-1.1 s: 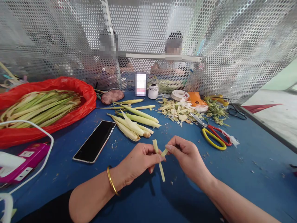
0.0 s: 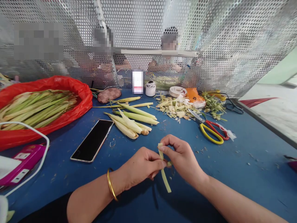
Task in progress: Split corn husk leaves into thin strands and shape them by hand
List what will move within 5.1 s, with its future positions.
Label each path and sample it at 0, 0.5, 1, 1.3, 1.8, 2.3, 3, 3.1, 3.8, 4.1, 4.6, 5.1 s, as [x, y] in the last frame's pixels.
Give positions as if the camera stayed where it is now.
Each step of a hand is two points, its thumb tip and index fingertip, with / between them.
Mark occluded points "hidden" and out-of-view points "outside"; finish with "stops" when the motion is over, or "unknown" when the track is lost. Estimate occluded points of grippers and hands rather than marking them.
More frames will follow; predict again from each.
knotted green husk strips: [163, 164] [156, 146] [155, 147] [160, 151] [160, 148] [156, 139] [154, 142] [154, 142] [155, 145] [154, 145] [160, 154] [161, 161]
left hand: [170, 160]/[156, 175] [162, 143]/[160, 150] [156, 138]/[156, 153] [164, 146]/[166, 156] [160, 142]/[166, 149] [162, 143]/[162, 137] [160, 143]/[158, 138] [160, 143]/[158, 138] [161, 144]/[158, 143] [159, 143]/[158, 144] [167, 152]/[165, 157] [168, 159]/[166, 167]
right hand: [162, 144]/[164, 149] [160, 150]/[165, 161] [162, 142]/[164, 153] [163, 142]/[166, 150] [174, 135]/[171, 137] [157, 150]/[157, 159] [157, 153]/[162, 166] [156, 154]/[161, 166] [160, 149]/[163, 160] [162, 148]/[164, 160] [164, 142]/[167, 152] [157, 149]/[159, 155]

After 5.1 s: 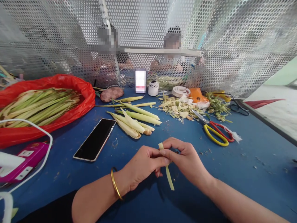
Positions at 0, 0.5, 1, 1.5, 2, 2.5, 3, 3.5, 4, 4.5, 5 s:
knotted green husk strips: [165, 162] [168, 166] [165, 155] [161, 152] [162, 150] [159, 141] [162, 142] [158, 141] [159, 146] [163, 149] [160, 149]
left hand: [172, 160]/[170, 169] [171, 164]/[164, 179] [169, 152]/[167, 164] [164, 143]/[163, 154] [161, 143]/[158, 154] [158, 139]/[157, 143] [164, 144]/[159, 136] [161, 141]/[159, 138] [166, 145]/[163, 144] [164, 141]/[163, 151] [162, 143]/[161, 148]
right hand: [162, 149]/[163, 155] [166, 148]/[169, 156] [168, 138]/[166, 145] [164, 146]/[167, 152] [166, 143]/[167, 149] [160, 158]/[160, 164] [158, 153]/[158, 163] [161, 157]/[163, 166] [164, 146]/[164, 155] [166, 141]/[165, 145] [161, 145]/[167, 150]

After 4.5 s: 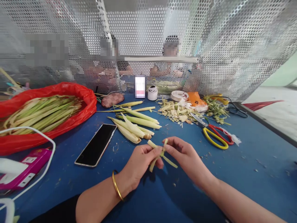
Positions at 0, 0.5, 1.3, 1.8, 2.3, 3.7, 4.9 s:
knotted green husk strips: [161, 154] [158, 153] [163, 149] [164, 151] [164, 155] [167, 155] [170, 148]
left hand: [163, 145]/[162, 155] [161, 147]/[160, 153] [158, 146]/[161, 148] [168, 156]/[168, 152] [170, 157]/[172, 157] [169, 158]/[163, 164] [131, 123]/[132, 126]
right hand: [164, 145]/[164, 149] [159, 149]/[166, 154] [164, 145]/[167, 152] [166, 146]/[167, 152] [167, 142]/[170, 154] [162, 151]/[172, 160] [167, 144]/[167, 144]

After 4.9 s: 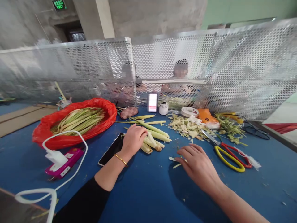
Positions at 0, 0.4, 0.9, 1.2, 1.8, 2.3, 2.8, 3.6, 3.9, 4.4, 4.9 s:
pale corn husk leaf: [149, 138] [155, 144] [156, 128] [157, 128] [214, 125] [199, 128] [197, 122] [201, 130] [200, 133] [193, 129] [204, 128]
left hand: [146, 133]/[147, 136] [152, 137]/[154, 140] [147, 137]/[149, 130] [148, 141]/[150, 140] [154, 136]/[157, 131] [206, 134]/[203, 138] [182, 121]/[181, 122] [197, 127]/[192, 127] [198, 127]/[196, 132] [190, 124]/[184, 123] [191, 121]/[189, 112]
right hand: [177, 156]/[178, 156] [157, 148]/[157, 145] [156, 131]/[156, 135] [157, 128]/[157, 132] [205, 132]/[202, 130] [206, 132]/[202, 126] [213, 132]/[209, 125] [202, 133]/[200, 128] [202, 133]/[199, 127] [204, 131]/[203, 130] [209, 127]/[210, 125]

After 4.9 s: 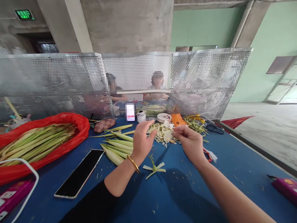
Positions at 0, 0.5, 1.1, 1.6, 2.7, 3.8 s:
pale corn husk leaf: [166, 134] [165, 137] [158, 134] [156, 132] [150, 138] [172, 154]
red and yellow handled scissors: [204, 153] [204, 153] [190, 148] [186, 152] [186, 152] [204, 157]
left hand: [157, 129]/[155, 121] [164, 139]/[161, 141] [160, 136]/[157, 138] [157, 133]/[155, 136] [153, 128]/[151, 130] [172, 150]/[169, 151]
right hand: [173, 133]/[173, 131] [171, 135]/[168, 133] [194, 154]/[189, 145] [179, 157]/[177, 145] [188, 154]/[185, 147] [173, 156]/[175, 153]

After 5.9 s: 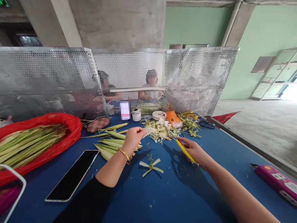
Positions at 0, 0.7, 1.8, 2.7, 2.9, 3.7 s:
pale corn husk leaf: [148, 131] [155, 134] [136, 146] [129, 164] [132, 166] [136, 160]
red and yellow handled scissors: [181, 146] [177, 149] [182, 152] stops
left hand: [148, 131]/[146, 135] [152, 134]/[152, 139] [135, 145]/[134, 143] [138, 162]/[139, 163] [141, 165]/[143, 166] [125, 153]/[127, 156]
right hand: [180, 149]/[176, 140] [179, 142]/[169, 147] [140, 157]/[143, 162] [145, 168]/[144, 162] [139, 170]/[142, 167] [144, 161]/[146, 163]

